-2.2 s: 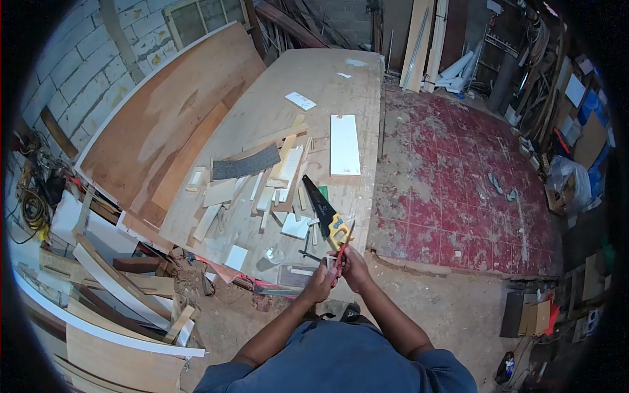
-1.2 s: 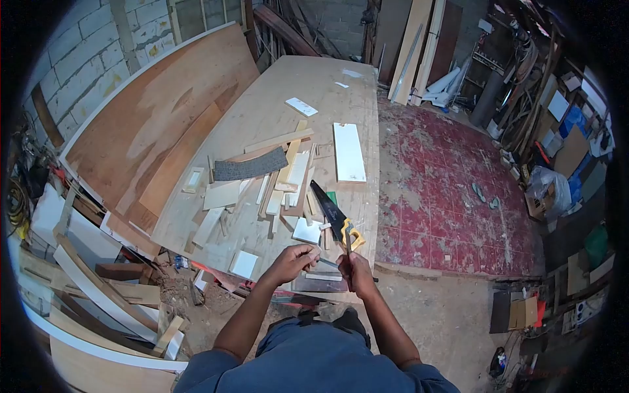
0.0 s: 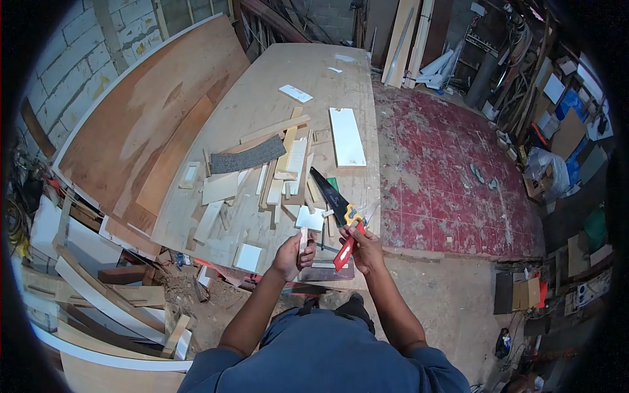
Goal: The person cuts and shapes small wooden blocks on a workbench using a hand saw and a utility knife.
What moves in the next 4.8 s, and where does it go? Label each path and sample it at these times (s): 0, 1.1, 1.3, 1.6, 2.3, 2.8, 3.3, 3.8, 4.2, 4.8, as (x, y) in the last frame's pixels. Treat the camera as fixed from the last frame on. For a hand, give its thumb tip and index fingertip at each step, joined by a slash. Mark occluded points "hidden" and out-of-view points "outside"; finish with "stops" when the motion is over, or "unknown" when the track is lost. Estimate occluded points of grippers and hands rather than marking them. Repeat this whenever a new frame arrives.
red utility knife: (349, 246) (351, 240) (354, 237) (359, 230) (364, 235) (343, 231) (341, 233) (345, 239) (342, 243) (358, 223)
small pale wooden strip: (304, 241) (300, 237) (307, 236) (315, 232) (319, 223) (316, 223) (314, 229) (321, 238) (322, 237) (315, 232)
left hand: (300, 231)/(314, 240) (296, 230)/(307, 235) (302, 225)/(316, 224) (315, 222)/(328, 221) (322, 224)/(325, 214) (318, 228)/(323, 216) (321, 234)/(317, 220) (329, 242)/(327, 226) (321, 241)/(322, 229) (319, 235)/(313, 229)
right hand: (352, 227)/(349, 227) (341, 228)/(341, 239) (345, 226)/(344, 236) (353, 220)/(350, 229) (378, 215)/(359, 222) (350, 222)/(340, 239) (331, 235)/(343, 233) (331, 243)/(347, 238) (327, 247)/(344, 240) (346, 224)/(359, 227)

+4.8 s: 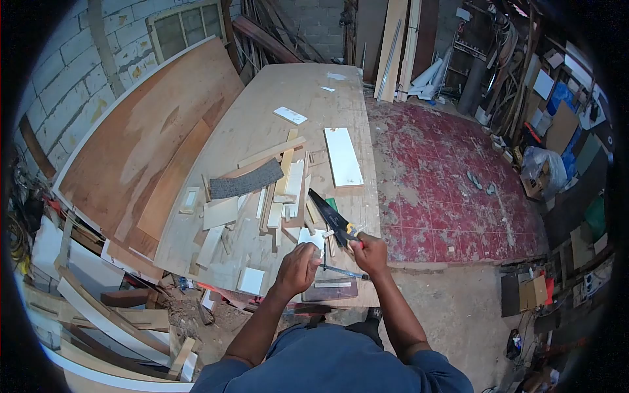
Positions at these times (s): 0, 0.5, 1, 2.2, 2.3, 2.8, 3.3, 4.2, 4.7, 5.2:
red utility knife: (358, 243) (341, 259) (352, 253) (373, 243) (367, 249) (357, 258) (356, 261) (390, 259) (356, 263) (358, 259)
small pale wooden strip: (316, 254) (323, 252) (333, 250) (332, 254) (331, 252) (337, 258) (336, 262) (321, 258) (334, 264) (340, 263)
left hand: (320, 258)/(314, 252) (320, 259)/(319, 250) (334, 253)/(329, 248) (334, 256)/(327, 251) (337, 256)/(329, 250) (341, 259)/(336, 251) (339, 263)/(334, 254) (322, 258)/(317, 256) (337, 264)/(333, 257) (340, 261)/(334, 256)
right hand: (346, 245)/(359, 247) (326, 264)/(344, 257) (340, 255)/(353, 252) (361, 242)/(372, 248) (359, 245)/(369, 251) (343, 262)/(360, 260) (342, 265)/(358, 260) (387, 253)/(389, 262) (342, 268)/(360, 265) (346, 262)/(360, 261)

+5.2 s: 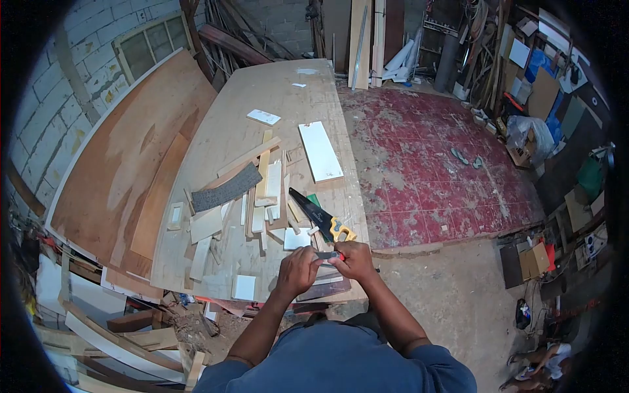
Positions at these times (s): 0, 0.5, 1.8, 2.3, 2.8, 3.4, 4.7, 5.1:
red utility knife: (338, 255) (346, 256) (375, 255) (366, 265) (346, 264) (387, 297) (380, 287) (383, 290)
small pale wooden strip: (319, 261) (320, 262) (309, 264) (305, 255) (313, 254) (369, 280) (374, 281) (374, 281)
left hand: (319, 260)/(313, 255) (320, 261)/(312, 256) (314, 265)/(305, 258) (306, 260)/(303, 250) (314, 258)/(314, 248) (369, 286)/(370, 278) stops
right hand: (325, 260)/(341, 256) (334, 258)/(346, 256) (372, 247)/(374, 257) (363, 259)/(365, 270) (342, 274)/(345, 259) (382, 303)/(388, 292) (377, 291)/(382, 281) (380, 293)/(384, 282)

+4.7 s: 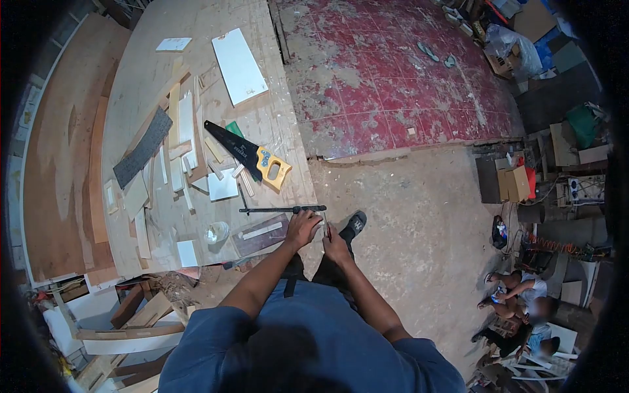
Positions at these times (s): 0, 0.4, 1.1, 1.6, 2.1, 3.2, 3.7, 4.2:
right hand: (324, 238)/(330, 222) (328, 240)/(333, 223) (323, 244)/(331, 226) (325, 236)/(323, 226) (323, 234)/(317, 233) stops

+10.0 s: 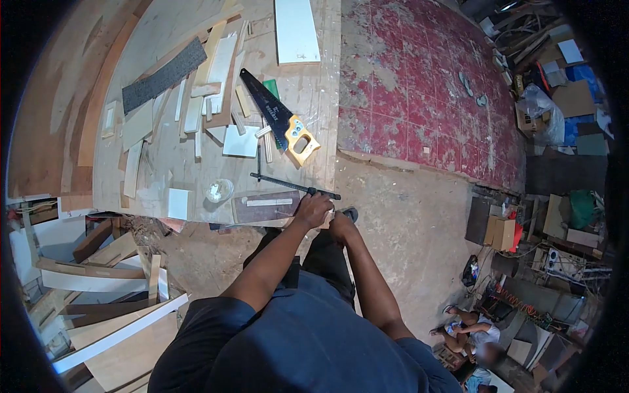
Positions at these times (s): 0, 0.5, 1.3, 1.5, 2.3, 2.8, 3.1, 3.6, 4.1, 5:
red utility knife: (335, 214) (334, 216) (337, 221) (335, 220) (334, 216) (334, 214) (331, 219) (354, 221) (357, 211) (315, 194)
small pale wooden strip: (329, 214) (329, 214) (329, 214) (330, 214) (328, 214) (328, 214) (327, 216) (327, 213) (327, 209) (240, 216)
left hand: (328, 212)/(330, 208) (327, 211)/(330, 207) (327, 212)/(330, 207) (327, 212)/(330, 206) (326, 213)/(330, 208) (326, 213)/(330, 208) (326, 213)/(330, 208) (321, 214)/(326, 206) (325, 207)/(327, 203) (245, 221)/(252, 213)
right hand: (328, 223)/(330, 221) (330, 228)/(332, 220) (334, 221)/(336, 226) (334, 221)/(334, 222) (330, 224)/(333, 225) (329, 222)/(333, 222) (331, 234)/(335, 233) (352, 226)/(354, 223) (354, 218)/(356, 211) (310, 208)/(314, 201)

